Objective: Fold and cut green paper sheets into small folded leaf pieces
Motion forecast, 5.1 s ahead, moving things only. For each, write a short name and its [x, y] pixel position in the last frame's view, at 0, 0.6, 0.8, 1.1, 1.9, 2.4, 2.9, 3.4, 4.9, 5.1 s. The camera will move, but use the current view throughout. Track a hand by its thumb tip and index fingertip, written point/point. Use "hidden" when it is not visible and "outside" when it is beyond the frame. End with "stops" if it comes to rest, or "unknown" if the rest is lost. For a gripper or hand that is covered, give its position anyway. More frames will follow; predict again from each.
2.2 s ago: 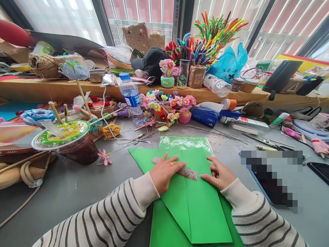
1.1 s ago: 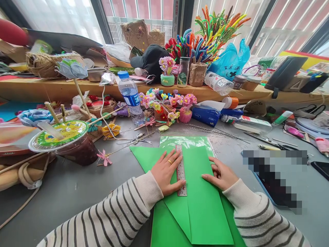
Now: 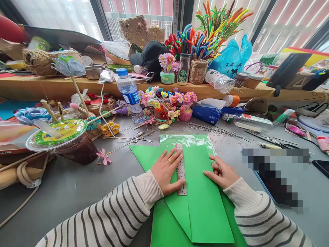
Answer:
rectangular green paper strip: [205, 189] [205, 189] [205, 189] [205, 190] [205, 190] [205, 189] [205, 189] [205, 189] [204, 196] [205, 191]
right hand: [205, 171]/[206, 158] [205, 171]/[206, 159] [205, 170]/[206, 158] [205, 169]/[207, 158] [206, 169]/[206, 158] [206, 170]/[207, 159] [206, 170]/[207, 159] [205, 170]/[206, 158] [192, 158]/[193, 161] [194, 152]/[197, 153]

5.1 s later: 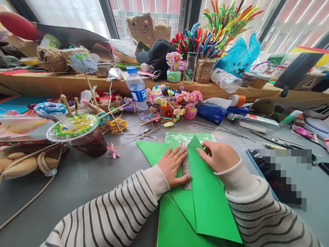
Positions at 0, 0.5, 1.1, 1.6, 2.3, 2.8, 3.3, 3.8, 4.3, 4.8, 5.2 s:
small patterned ruler: [186, 165] [186, 166] hidden hidden [186, 166] [186, 166] [187, 166] [186, 166] [186, 165] [180, 166] [189, 191]
rectangular green paper strip: [209, 187] [208, 190] [210, 187] [208, 188] [209, 189] [206, 191] [205, 194] [205, 195] [209, 186] stops
right hand: [199, 149]/[202, 150] [194, 150]/[196, 154] [200, 143]/[198, 142] [195, 147]/[196, 150] [204, 156]/[207, 159] [200, 160]/[201, 165] [204, 170]/[205, 176] [206, 175]/[207, 184] [213, 171]/[223, 181] stops

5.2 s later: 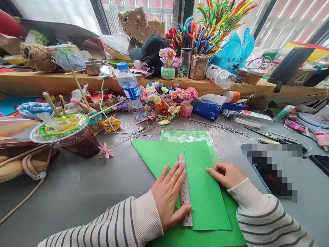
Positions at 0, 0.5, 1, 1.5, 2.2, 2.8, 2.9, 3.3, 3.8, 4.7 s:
small patterned ruler: [184, 189] [182, 180] [185, 186] stops
green paper folded into a triangle: [170, 170] [169, 162] stops
rectangular green paper strip: [203, 182] [202, 176] [202, 176] [202, 176] [202, 176] [202, 177] [202, 177] [203, 177] [203, 176] [200, 175]
left hand: [190, 207]/[188, 171] [187, 196]/[186, 165] [186, 196]/[188, 169] [181, 193]/[188, 169] unknown
right hand: [207, 168]/[219, 177] [207, 162]/[216, 172] [207, 162]/[217, 172] [207, 162]/[217, 172] [207, 162]/[217, 172] [207, 162]/[217, 172] [207, 162]/[217, 172] [207, 162]/[217, 173] [214, 163]/[214, 165] [214, 205]/[209, 205]

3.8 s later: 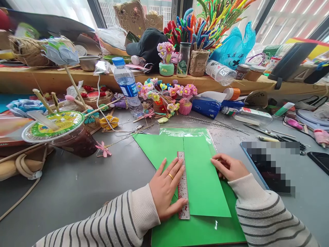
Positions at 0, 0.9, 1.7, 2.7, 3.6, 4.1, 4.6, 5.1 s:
rectangular green paper strip: [203, 174] [199, 175] [194, 170] [199, 173] [195, 172] [192, 169] [192, 169] [190, 167]
left hand: [187, 202]/[187, 167] [189, 209]/[187, 168] [189, 208]/[187, 169] unknown
right hand: [213, 161]/[213, 163] [213, 204]/[208, 203] [201, 191]/[197, 196] [217, 191]/[211, 191] [209, 187]/[207, 190] [200, 179]/[199, 184] [201, 175]/[200, 179] [199, 165]/[201, 168]

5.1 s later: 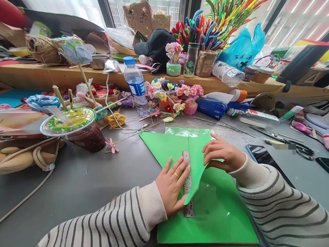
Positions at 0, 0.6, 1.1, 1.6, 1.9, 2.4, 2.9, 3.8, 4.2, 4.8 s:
small patterned ruler: [188, 183] [187, 183] [187, 183] [188, 183] [181, 175] [171, 165] [171, 165] [175, 159] [160, 138] [160, 138]
green paper folded into a triangle: [174, 159] [174, 159] [174, 159] [173, 158] [173, 158] [175, 160] [175, 160] [190, 152] [197, 131] [182, 141]
rectangular green paper strip: [197, 165] [197, 166] [199, 166] [212, 150] [218, 143] [221, 142] [227, 136] stops
left hand: [189, 195]/[192, 168] [188, 196]/[192, 168] [189, 196]/[192, 169] [190, 196]/[192, 167] [182, 182]/[184, 160] [149, 156]/[167, 147] [163, 161]/[173, 157] [168, 154]/[178, 150] [166, 144]/[174, 138] [180, 156]/[176, 157]
right hand: [205, 164]/[206, 167] [205, 155]/[205, 158] [204, 148]/[204, 152] unknown

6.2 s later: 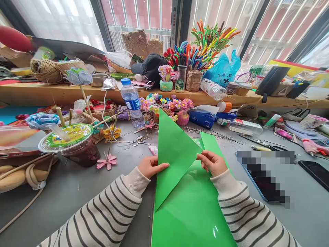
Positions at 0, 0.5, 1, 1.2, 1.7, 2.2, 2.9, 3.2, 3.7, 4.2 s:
green paper folded into a triangle: [173, 155] [180, 150] [176, 159] [158, 142] [181, 168] [176, 165] [176, 190] stops
left hand: [169, 167]/[169, 165] [154, 145]/[162, 149] [161, 156]/[165, 153] [153, 151]/[157, 144] [156, 168]/[170, 170] [167, 167]/[165, 170] [154, 155]/[153, 141] [140, 147]/[146, 142] [143, 142]/[144, 144] [142, 134]/[142, 133]
right hand: [198, 155]/[200, 157] [210, 160]/[207, 155] [207, 161]/[202, 154] [206, 155]/[205, 145] [191, 170]/[196, 170] [190, 164]/[198, 169] [190, 165]/[195, 172] [189, 167]/[193, 169] [195, 159]/[198, 153] [196, 158]/[198, 153]

